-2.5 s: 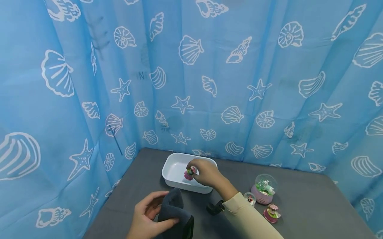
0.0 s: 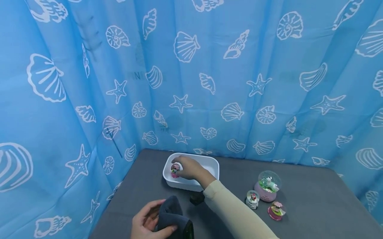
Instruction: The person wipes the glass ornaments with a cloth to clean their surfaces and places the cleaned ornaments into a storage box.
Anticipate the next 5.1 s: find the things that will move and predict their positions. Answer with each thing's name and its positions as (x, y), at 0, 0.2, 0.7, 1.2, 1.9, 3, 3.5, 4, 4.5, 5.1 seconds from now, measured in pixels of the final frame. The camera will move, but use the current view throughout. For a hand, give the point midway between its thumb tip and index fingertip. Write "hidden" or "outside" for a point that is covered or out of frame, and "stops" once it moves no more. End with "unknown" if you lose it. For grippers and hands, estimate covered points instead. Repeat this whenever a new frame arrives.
dark gray cloth: (174, 218) (176, 218) (179, 217) (180, 217) (187, 217) (189, 218) stops
left hand: (174, 211) (175, 211) (178, 208) (181, 208) (189, 209) (191, 209) stops
right hand: (177, 168) (180, 167) (193, 170) (221, 188) (260, 209) (284, 205) (284, 205) (280, 207) (279, 209) (279, 213)

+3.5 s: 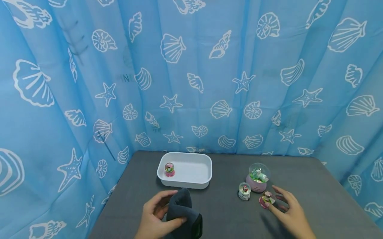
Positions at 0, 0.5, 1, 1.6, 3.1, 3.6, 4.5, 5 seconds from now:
dark gray cloth: (184, 212) (184, 212) (184, 212) (185, 213) (191, 214) (195, 213) (201, 210) (204, 209)
pink-based snow globe with pink figure: (267, 200) (267, 199) (267, 199) (268, 200) (250, 198) (240, 196) (222, 200) (215, 195)
left hand: (183, 203) (184, 203) (184, 203) (185, 205) (192, 206) (195, 204) (201, 200) (204, 198)
right hand: (272, 194) (269, 196) (268, 198) (269, 202) (255, 199) (244, 196) (230, 197) (223, 193)

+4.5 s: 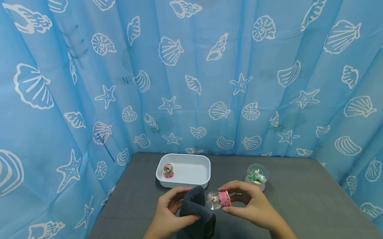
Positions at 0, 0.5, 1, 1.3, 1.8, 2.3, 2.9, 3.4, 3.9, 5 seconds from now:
dark gray cloth: (198, 210) (201, 209) (207, 204) (211, 202) (212, 199) (210, 199) (210, 198) (212, 199) (212, 201) (210, 203)
pink-based snow globe with pink figure: (218, 200) (211, 195) (212, 189) (214, 188) (216, 185) (215, 186) (217, 186) (217, 187) (218, 189) (215, 190)
left hand: (198, 200) (201, 198) (206, 190) (211, 189) (212, 186) (211, 186) (212, 186) (214, 188) (216, 189) (210, 189)
right hand: (227, 198) (220, 194) (219, 187) (223, 184) (230, 181) (231, 183) (230, 183) (230, 184) (230, 185) (231, 191)

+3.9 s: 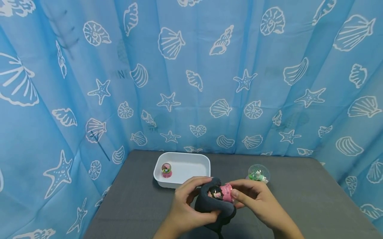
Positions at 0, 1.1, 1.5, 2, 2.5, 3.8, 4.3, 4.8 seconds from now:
dark gray cloth: (216, 207) (214, 209) (214, 209) (215, 208) (215, 209) (212, 213) stops
left hand: (220, 194) (214, 195) (214, 196) (216, 196) (216, 197) (214, 201) stops
right hand: (234, 189) (236, 197) (235, 200) (236, 198) (235, 198) (232, 194) (234, 196) (233, 200)

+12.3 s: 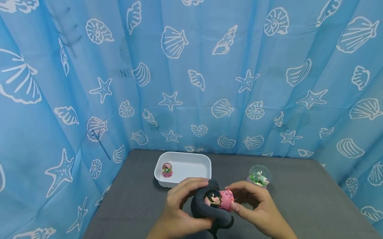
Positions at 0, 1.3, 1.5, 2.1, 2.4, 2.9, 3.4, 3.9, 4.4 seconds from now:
dark gray cloth: (212, 212) (212, 207) (212, 208) (211, 208) (213, 208) (215, 211) (216, 215) (218, 218) (213, 216)
pink-based snow globe with pink figure: (219, 199) (242, 193) (238, 197) (237, 198) (235, 201) (236, 204) (235, 203) (234, 207) (227, 207)
left hand: (216, 201) (214, 199) (214, 199) (214, 198) (215, 198) (217, 202) (223, 207) (228, 210) (222, 208)
right hand: (234, 196) (243, 185) (240, 190) (238, 196) (237, 198) (236, 201) (242, 200) (239, 204) (239, 201)

